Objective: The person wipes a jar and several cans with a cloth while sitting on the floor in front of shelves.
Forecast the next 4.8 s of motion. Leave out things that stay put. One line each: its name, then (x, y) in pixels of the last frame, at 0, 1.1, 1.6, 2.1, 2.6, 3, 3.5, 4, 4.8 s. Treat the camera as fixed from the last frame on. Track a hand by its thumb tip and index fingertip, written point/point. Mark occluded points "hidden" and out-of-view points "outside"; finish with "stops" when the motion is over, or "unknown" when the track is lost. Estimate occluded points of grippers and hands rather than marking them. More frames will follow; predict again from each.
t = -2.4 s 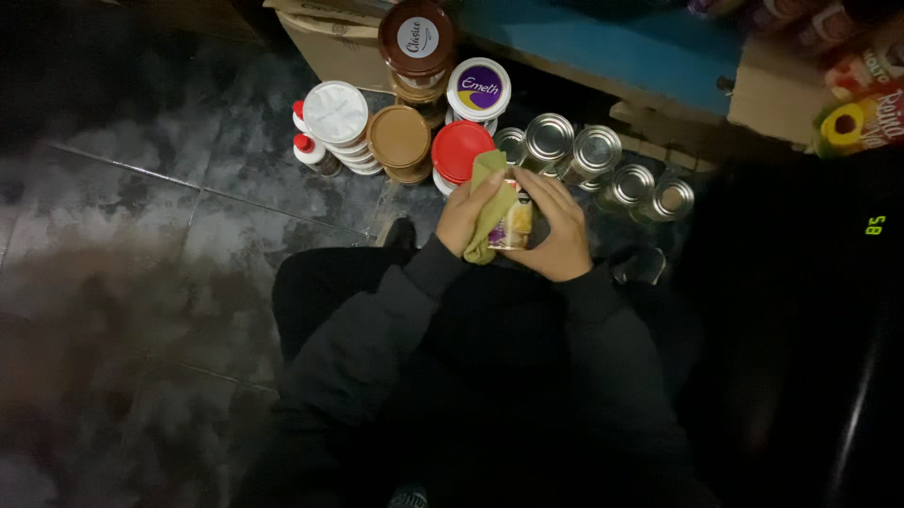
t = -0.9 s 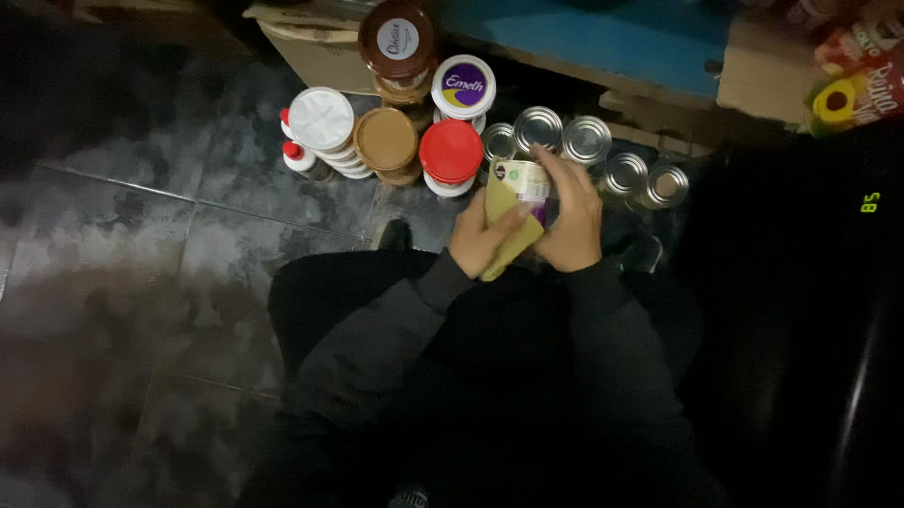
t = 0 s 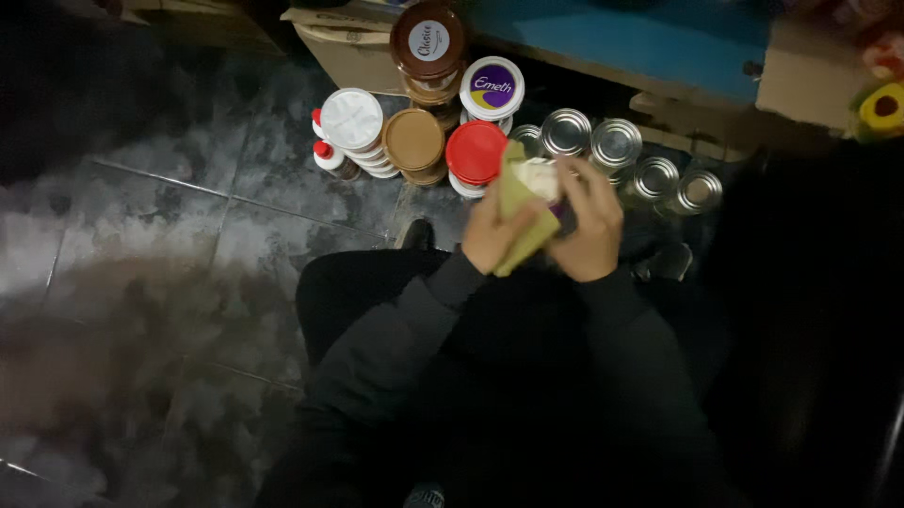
can with purple and cream label: (541, 189) (536, 216) (548, 208) (528, 223) (549, 202) (557, 187) (546, 203) (552, 204) (573, 195)
yellow-green cloth: (520, 214) (513, 205) (520, 220) (506, 210) (519, 220) (528, 221) (505, 199) (507, 201) (518, 210)
left hand: (541, 199)/(526, 178) (545, 192)/(529, 170) (538, 193)/(533, 180) (535, 184)/(532, 179) (549, 198)/(538, 178) (565, 213)/(537, 184) (511, 160)/(517, 157) (508, 178)/(512, 172) (516, 184)/(529, 193)
right hand: (525, 216)/(550, 165) (524, 232)/(535, 176) (519, 237)/(548, 174) (505, 244)/(560, 157) (523, 228)/(550, 168) (536, 207)/(580, 155) (511, 236)/(572, 172) (526, 215)/(590, 182) (534, 214)/(599, 183)

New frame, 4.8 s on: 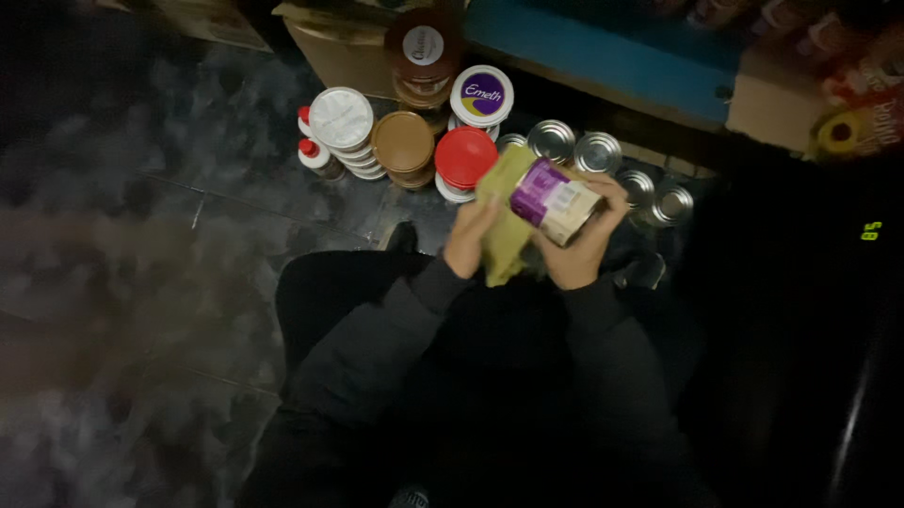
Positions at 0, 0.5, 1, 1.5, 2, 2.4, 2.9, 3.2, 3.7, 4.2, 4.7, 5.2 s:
can with purple and cream label: (558, 202) (533, 218) (552, 204) (531, 214) (549, 211) (512, 233) (534, 203) (518, 216) (511, 220) (529, 220) (698, 179) (681, 175)
yellow-green cloth: (504, 214) (493, 215) (504, 219) (495, 220) (505, 201) (485, 203) (489, 228) (488, 211) (485, 217) (493, 208) (511, 228) (506, 287)
left hand: (503, 190)/(515, 198) (499, 184)/(503, 183) (509, 213)/(522, 205) (499, 206)/(515, 203) (512, 226)/(514, 216) (476, 189)/(479, 223) (492, 167)/(508, 181) (488, 186)/(496, 205) (478, 197)/(486, 221) (501, 206)/(501, 217) (505, 212)/(492, 241) (523, 283)/(504, 276)
right hand: (520, 219)/(583, 192) (512, 233)/(559, 206) (521, 213)/(576, 185) (516, 228)/(553, 206) (516, 222)/(555, 199) (507, 255)/(520, 207) (506, 231)/(569, 169) (505, 238)/(522, 202) (493, 249)/(518, 207) (501, 236)/(538, 207) (723, 196)/(694, 167) (643, 188)/(705, 152)

